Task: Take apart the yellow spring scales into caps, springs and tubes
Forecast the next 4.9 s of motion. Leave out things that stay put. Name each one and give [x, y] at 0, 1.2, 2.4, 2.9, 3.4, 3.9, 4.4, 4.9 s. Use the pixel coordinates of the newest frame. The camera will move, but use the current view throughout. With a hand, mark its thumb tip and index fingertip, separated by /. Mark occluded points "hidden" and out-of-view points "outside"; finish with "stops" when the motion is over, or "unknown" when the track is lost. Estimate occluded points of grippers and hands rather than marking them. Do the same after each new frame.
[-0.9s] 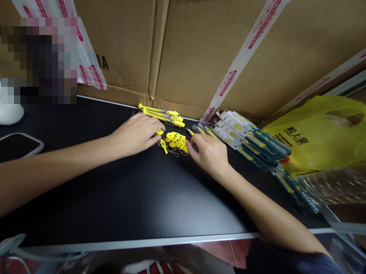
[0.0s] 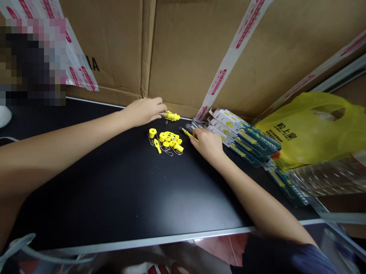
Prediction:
yellow spring scale with hooks: [156, 114] [134, 159] [132, 154] [133, 153] [132, 147] stops
small yellow adjusting nut: hidden [167, 159] [163, 155] [163, 154] [161, 147] [161, 144] [161, 147] [161, 147]
left hand: [162, 117]/[165, 112] [148, 163]/[161, 150] [153, 160]/[153, 150] [154, 159]/[155, 147] [153, 151]/[149, 144] [156, 152]/[145, 142] stops
right hand: [192, 137]/[196, 138] [165, 162]/[168, 166] [162, 155]/[164, 161] [162, 154]/[164, 158] [160, 146]/[162, 151] [159, 146]/[161, 148] [159, 151]/[162, 149] [161, 148]/[164, 151]

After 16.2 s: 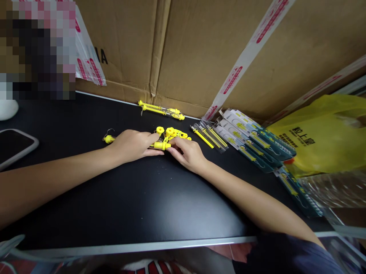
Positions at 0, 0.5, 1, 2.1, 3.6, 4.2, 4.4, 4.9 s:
small yellow adjusting nut: [169, 145] [169, 145] [169, 146] [169, 146] [170, 145] [175, 139] [172, 139] hidden
right hand: [168, 149]/[169, 149] [169, 149]/[168, 146] [169, 152]/[168, 143] [167, 151]/[167, 145] [168, 149]/[169, 148] [173, 143]/[175, 139] [170, 142]/[170, 137] [169, 140]/[167, 135]

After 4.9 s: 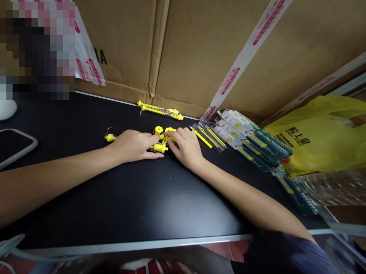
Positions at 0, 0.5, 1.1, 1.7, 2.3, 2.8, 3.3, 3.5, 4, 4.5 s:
yellow spring scale with hooks: [137, 143] [137, 143] [139, 143] [144, 142] [142, 143] [142, 143] [144, 146] [144, 148] [146, 147] [143, 148]
left hand: [162, 155]/[153, 144] [161, 154]/[152, 144] [162, 152]/[161, 135] [158, 145]/[161, 137] [159, 144]/[161, 135] [159, 145]/[160, 137] [161, 149]/[163, 142] [161, 153]/[161, 147] stops
right hand: [169, 140]/[166, 135] [161, 155]/[164, 146] [164, 152]/[166, 146] [165, 152]/[169, 151] [166, 150]/[167, 151] [167, 151]/[166, 151] [172, 149]/[169, 144] [171, 153]/[166, 148] [175, 151]/[166, 146] [173, 149]/[164, 146]

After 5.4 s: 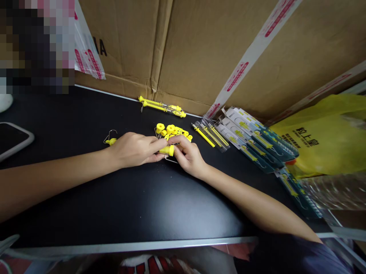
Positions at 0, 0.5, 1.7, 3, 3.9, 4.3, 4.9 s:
left hand: [163, 153]/[164, 143] [162, 150]/[161, 145] [159, 155]/[164, 146] [160, 144]/[156, 139] [166, 150]/[165, 140] [171, 152]/[166, 143] [173, 141]/[163, 149]
right hand: [172, 148]/[166, 145] [172, 147]/[167, 144] [169, 148]/[169, 149] [165, 150]/[168, 155] [169, 148]/[168, 141] [173, 152]/[169, 145] [175, 147]/[171, 139]

